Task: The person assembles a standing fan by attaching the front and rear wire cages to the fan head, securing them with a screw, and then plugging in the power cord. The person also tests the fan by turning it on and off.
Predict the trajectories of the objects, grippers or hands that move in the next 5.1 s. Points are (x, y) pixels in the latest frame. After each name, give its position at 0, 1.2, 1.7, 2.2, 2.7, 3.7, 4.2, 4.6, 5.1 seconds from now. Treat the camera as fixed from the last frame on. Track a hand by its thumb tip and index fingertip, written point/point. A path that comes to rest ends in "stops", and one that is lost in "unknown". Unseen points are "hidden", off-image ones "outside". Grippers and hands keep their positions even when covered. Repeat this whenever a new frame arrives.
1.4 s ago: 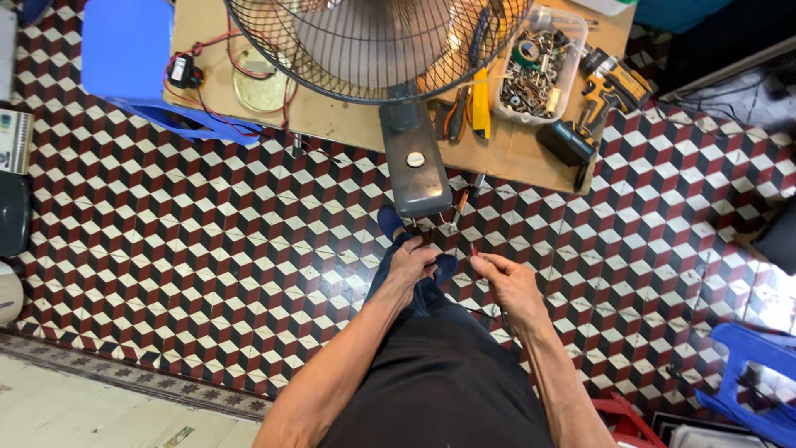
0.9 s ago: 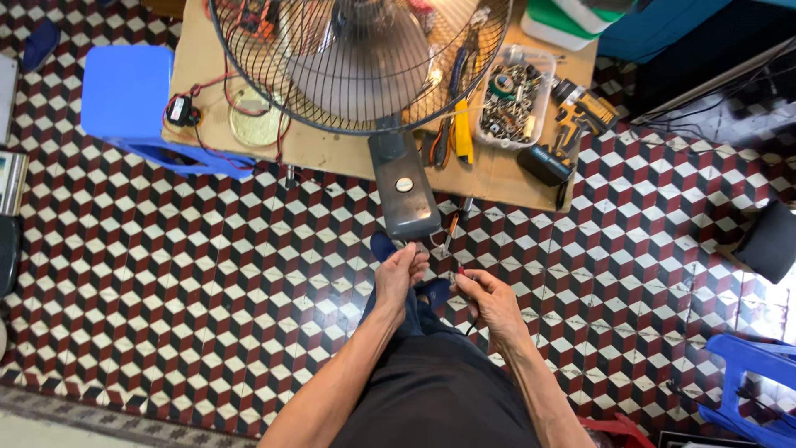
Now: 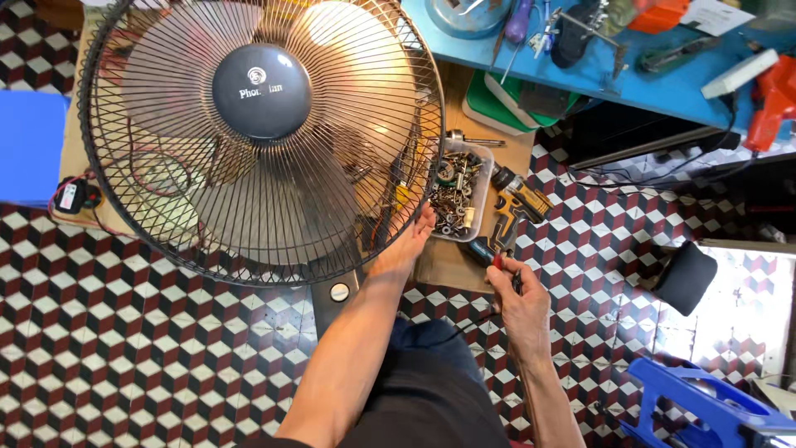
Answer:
black power cord with red alligator clip: (499, 263) (440, 217) (431, 225) (438, 220) (428, 233) (429, 234) (444, 267) (449, 236) (437, 236)
left hand: (413, 201)/(418, 199) (420, 232)/(420, 231) (413, 234)/(417, 232) (405, 224)/(411, 229) (406, 221)/(410, 231) (415, 222)/(416, 229) stops
right hand: (491, 270)/(492, 261) (429, 225)/(426, 217) (421, 228)/(429, 225) (426, 225)/(430, 234) (420, 230)/(425, 221) (425, 232)/(428, 230) (429, 226)/(431, 234) (433, 229)/(436, 227) (425, 228)/(428, 229)

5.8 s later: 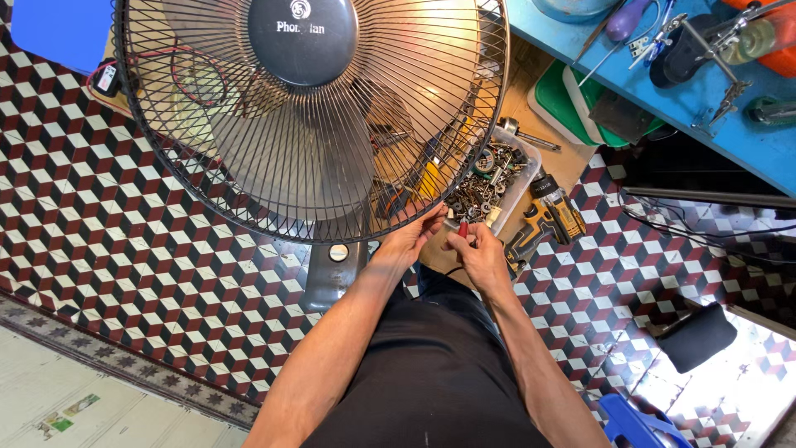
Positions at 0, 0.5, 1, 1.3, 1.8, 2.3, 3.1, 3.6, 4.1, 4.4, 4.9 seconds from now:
black power cord with red alligator clip: (463, 231) (453, 224) (440, 222) (442, 219) (438, 233) (439, 235) (443, 255) (434, 245) stops
left hand: (436, 204)/(439, 205) (432, 200)/(434, 198) (432, 201)/(435, 201) (433, 198)/(434, 203) (432, 201)/(429, 196) (433, 198)/(434, 202) (433, 202)/(436, 203) (426, 205)/(427, 206) (420, 207)/(420, 204) (423, 206)/(416, 198) (419, 205)/(415, 195)
right hand: (451, 234)/(454, 230) (451, 225)/(443, 230) (438, 224)/(430, 231) (438, 218)/(431, 227) (438, 215)/(431, 224) (438, 215)/(432, 226) (459, 243)/(458, 244) (446, 225)/(445, 219) (436, 228)/(434, 227) stops

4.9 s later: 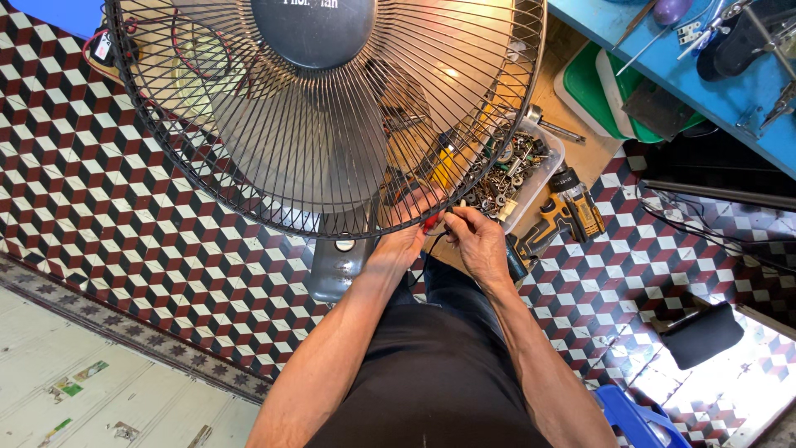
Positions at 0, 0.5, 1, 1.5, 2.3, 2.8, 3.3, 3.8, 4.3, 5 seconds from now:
black power cord with red alligator clip: (438, 236) (439, 236) (438, 234) (451, 218) (465, 234) (480, 320) (481, 321) (489, 270) (636, 302) (625, 355)
left hand: (430, 196)/(427, 185) (433, 195)/(429, 186) (431, 196)/(429, 188) (441, 193)/(449, 191) (462, 248)/(456, 245) (490, 283)/(489, 292) (471, 228)/(474, 234) (485, 224)/(484, 230) (515, 338)/(508, 333) (609, 294)/(627, 328)
right hand: (449, 216)/(445, 213) (449, 215)/(445, 213) (449, 212)/(447, 208) (466, 193)/(464, 192) (504, 244)/(501, 232) (472, 345)/(469, 344) (489, 395)/(491, 394) outside (683, 440)/(663, 425) (694, 384)/(696, 387)

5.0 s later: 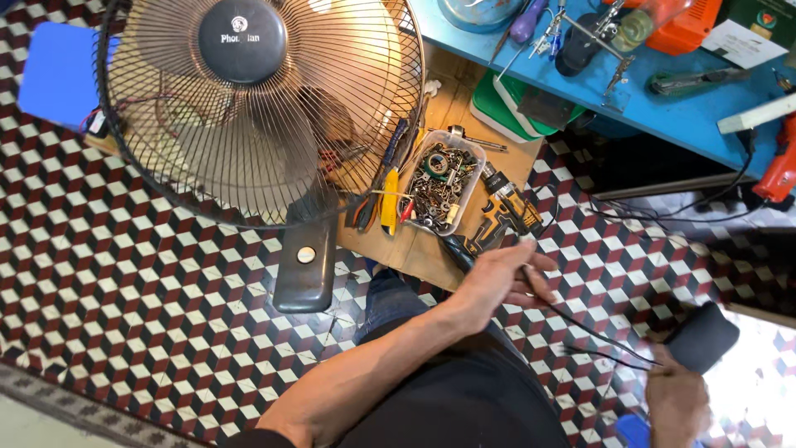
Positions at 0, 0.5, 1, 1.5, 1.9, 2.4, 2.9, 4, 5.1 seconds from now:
black power cord with red alligator clip: (572, 320) (524, 261) (569, 336) (434, 225) (424, 222) (414, 259) (408, 256) (405, 262) (596, 247)
left hand: (521, 243)/(547, 274) (467, 271)/(482, 289) (423, 231)/(416, 235) (416, 214)/(411, 215) (408, 217)/(406, 216) (398, 207)/(392, 204) (394, 199)/(396, 195) (386, 197)/(388, 205) (375, 215)/(385, 216)
right hand: (656, 350)/(662, 356) (770, 320)/(773, 312) (696, 293)/(689, 268) (431, 203)/(435, 197) (415, 207)/(417, 209) (404, 200)/(407, 196) (402, 195)/(403, 190) (391, 187)/(388, 190) outside/(765, 211)

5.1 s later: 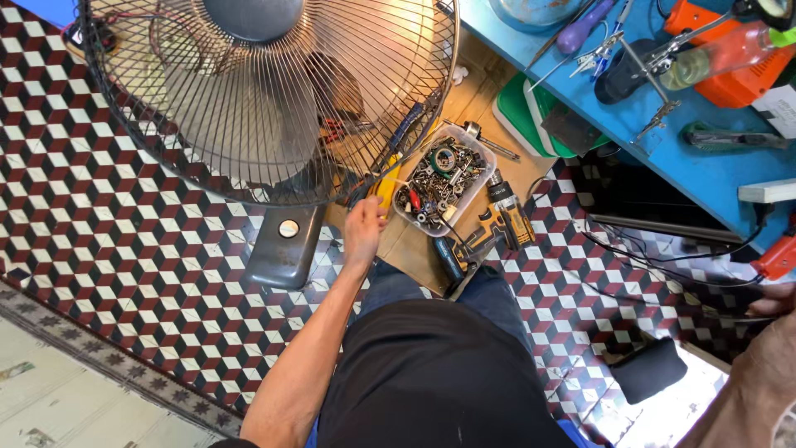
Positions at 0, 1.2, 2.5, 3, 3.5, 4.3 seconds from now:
black power cord with red alligator clip: (585, 285) (653, 266) (649, 215) (645, 214) (657, 214) (666, 217)
white power strip: (769, 192) (769, 192) outside outside outside outside
left hand: (371, 200)/(381, 202) (779, 211)/(784, 181) (768, 172)/(773, 160) (783, 193)/(783, 175) (775, 191)/(776, 173) (773, 193)/(774, 175)
right hand: outside/(762, 300) outside outside outside outside outside

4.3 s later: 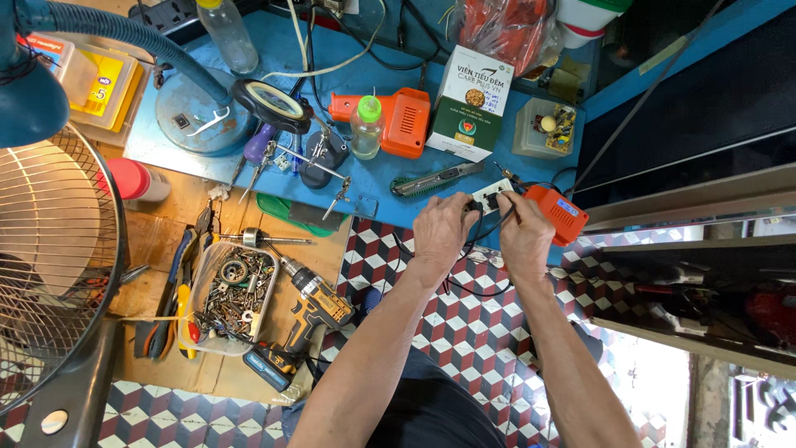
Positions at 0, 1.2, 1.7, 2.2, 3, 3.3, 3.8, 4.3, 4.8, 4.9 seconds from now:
black power cord with red alligator clip: (483, 236) hidden (209, 371) stops
white power strip: (490, 197) (428, 226) outside outside outside outside hidden hidden hidden hidden
left hand: (476, 217)/(468, 203) (488, 213)/(478, 208) (354, 320)/(360, 301) outside/(44, 421) outside outside outside outside outside/(18, 420) outside/(42, 410)
right hand: (500, 197)/(507, 191) (516, 199)/(514, 199) unknown

